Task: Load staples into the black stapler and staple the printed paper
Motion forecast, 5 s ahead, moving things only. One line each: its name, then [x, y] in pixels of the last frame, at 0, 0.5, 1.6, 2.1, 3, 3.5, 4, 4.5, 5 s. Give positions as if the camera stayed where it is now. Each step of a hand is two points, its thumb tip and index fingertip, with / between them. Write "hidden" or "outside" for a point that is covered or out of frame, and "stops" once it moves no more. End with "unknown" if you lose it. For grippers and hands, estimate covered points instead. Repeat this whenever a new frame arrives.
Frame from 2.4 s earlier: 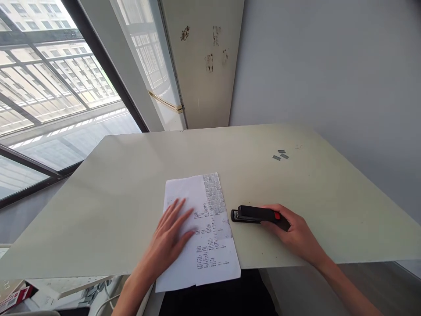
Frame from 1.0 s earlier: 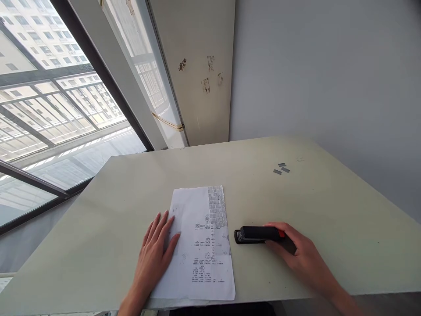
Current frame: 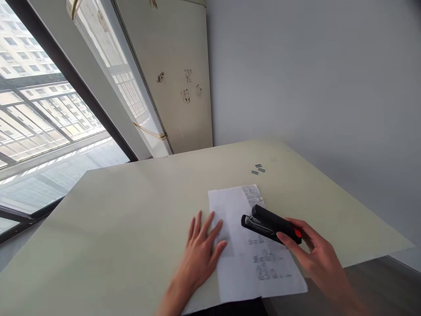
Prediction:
black stapler with red button: [271, 225] [276, 218] [201, 200] [200, 201] [196, 207] [192, 230] [202, 228] [207, 215] [183, 180]
printed white paper: [251, 241] [291, 220] stops
left hand: [222, 244]/[223, 222] [245, 217]/[246, 200] [183, 216]/[181, 202] [171, 215]/[168, 204] [155, 207]/[159, 202] [168, 211]/[166, 207] [165, 220]/[171, 213] [178, 229]/[182, 216] [160, 217]/[170, 212]
right hand: [281, 234]/[281, 228] [285, 227]/[285, 220] [205, 200]/[204, 195] [212, 191]/[206, 192] [200, 208]/[202, 207] [201, 223]/[199, 231] [207, 227]/[211, 220] [210, 219]/[212, 209] [187, 183]/[188, 176]

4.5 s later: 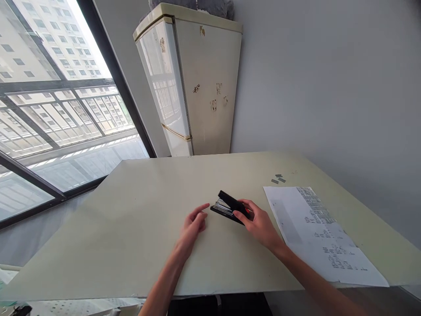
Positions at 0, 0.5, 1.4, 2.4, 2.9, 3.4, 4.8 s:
black stapler with red button: [232, 207] [207, 175] [205, 172] stops
printed white paper: [314, 231] [314, 231] [314, 231] [269, 239] [223, 236] [207, 235] [208, 237]
bunch of gray staple strips: [278, 179] [278, 179] [278, 179] [278, 179] [278, 179] [278, 179] [243, 175]
short silver staple strip: hidden [197, 215] [246, 188] [276, 180] [276, 180] [276, 180] hidden
left hand: [205, 214]/[208, 205] [188, 203]/[197, 200] [234, 213]/[244, 206] [244, 259]/[246, 232] [198, 264]/[197, 235] [182, 241]/[181, 221] [188, 211]/[186, 198]
right hand: [235, 210]/[236, 203] [211, 178]/[211, 173] [248, 190]/[246, 190] [310, 208]/[306, 202] [307, 219]/[303, 211] [307, 220]/[303, 211] [240, 175]/[238, 171]

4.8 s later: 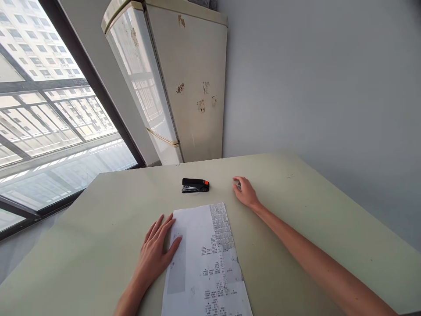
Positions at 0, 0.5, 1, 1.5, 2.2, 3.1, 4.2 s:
black stapler with red button: [195, 185] [195, 185] [195, 187] [189, 191] stops
bunch of gray staple strips: [238, 185] [215, 189] [211, 196] stops
left hand: [178, 238]/[175, 220] [178, 239]/[175, 221] [177, 240]/[176, 222] [177, 239]/[175, 222] [177, 240]/[176, 223] [171, 272]/[171, 248] [162, 287]/[163, 262]
right hand: [235, 185]/[233, 180] [216, 185]/[211, 182] [208, 190]/[207, 182] [200, 195]/[198, 187] [212, 179]/[202, 184] [282, 255]/[269, 247] [274, 270]/[265, 268]

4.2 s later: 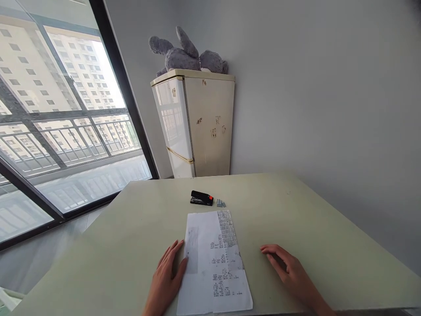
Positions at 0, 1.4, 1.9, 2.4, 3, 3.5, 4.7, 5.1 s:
black stapler with red button: [202, 198] [202, 198] [202, 198] [203, 198] [231, 218] [267, 252] [267, 245] [270, 243]
left hand: [183, 260]/[183, 244] [182, 246]/[183, 236] [197, 196]/[199, 190] [200, 195]/[200, 194] [227, 217]/[227, 212] [262, 256]/[260, 243] [247, 247]/[247, 235] [254, 243]/[253, 240]

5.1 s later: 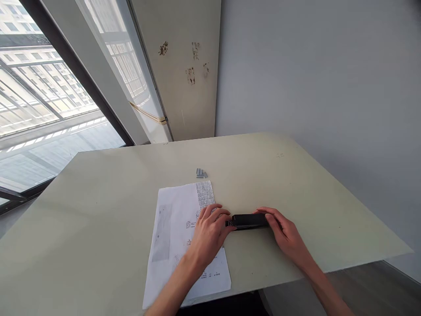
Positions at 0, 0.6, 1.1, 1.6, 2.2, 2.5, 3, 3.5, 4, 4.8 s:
black stapler with red button: [252, 220] [262, 219] [263, 218] [263, 218] [263, 218] [264, 217] [264, 221] [262, 222] [260, 225] [253, 228]
printed white paper: [187, 241] [187, 241] [187, 241] [187, 241] [187, 241] [187, 241] [187, 241] [187, 241] [189, 239] [215, 245]
short silver staple strip: hidden hidden [200, 176] [219, 203] [231, 217] [230, 218] [234, 230] hidden hidden hidden
left hand: [234, 226]/[234, 223] [212, 199]/[212, 194] [200, 177]/[200, 178] [219, 205]/[222, 203] [230, 219]/[233, 217] [232, 220]/[233, 217] [234, 234]/[233, 231] [249, 225]/[238, 222] [188, 190]/[186, 186] [207, 193]/[203, 197]
right hand: [266, 217]/[257, 212] [268, 222]/[265, 213] [267, 222]/[264, 213] [268, 221]/[265, 212] [269, 222]/[265, 212] [268, 221]/[264, 212] [268, 222]/[263, 216] [266, 224]/[263, 218] [262, 229]/[262, 220] [247, 211]/[240, 193]

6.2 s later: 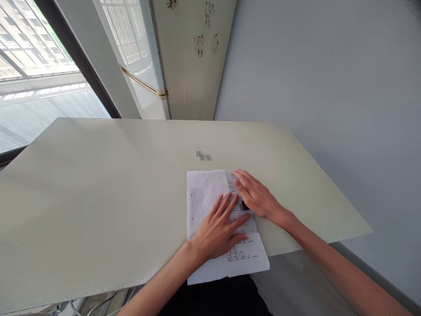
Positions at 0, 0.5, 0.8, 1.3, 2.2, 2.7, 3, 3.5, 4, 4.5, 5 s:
black stapler with red button: [248, 205] [245, 206] [246, 206] [247, 206] [247, 206] [248, 208] [262, 204] [266, 203] [257, 205] [284, 206] [311, 195]
printed white paper: [222, 222] [222, 222] [222, 222] [222, 222] [222, 222] [222, 222] [222, 222] [222, 222] [205, 224] [212, 224] [285, 197]
left hand: [248, 237]/[253, 216] [249, 238]/[251, 216] [249, 238]/[251, 216] [249, 238]/[252, 216] [248, 237]/[251, 215] [249, 237]/[252, 214] [249, 236]/[252, 214] [249, 236]/[251, 215] [228, 234]/[236, 215] [188, 240]/[194, 210] [273, 208]/[266, 186]
right hand: [235, 181]/[231, 173] [233, 184]/[230, 174] [234, 183]/[231, 175] [236, 182]/[232, 175] [236, 183]/[231, 177] [234, 185]/[231, 177] [234, 187]/[230, 178] [233, 185]/[229, 174] [260, 211]/[255, 200] [287, 208]/[287, 201] [316, 198]/[318, 193]

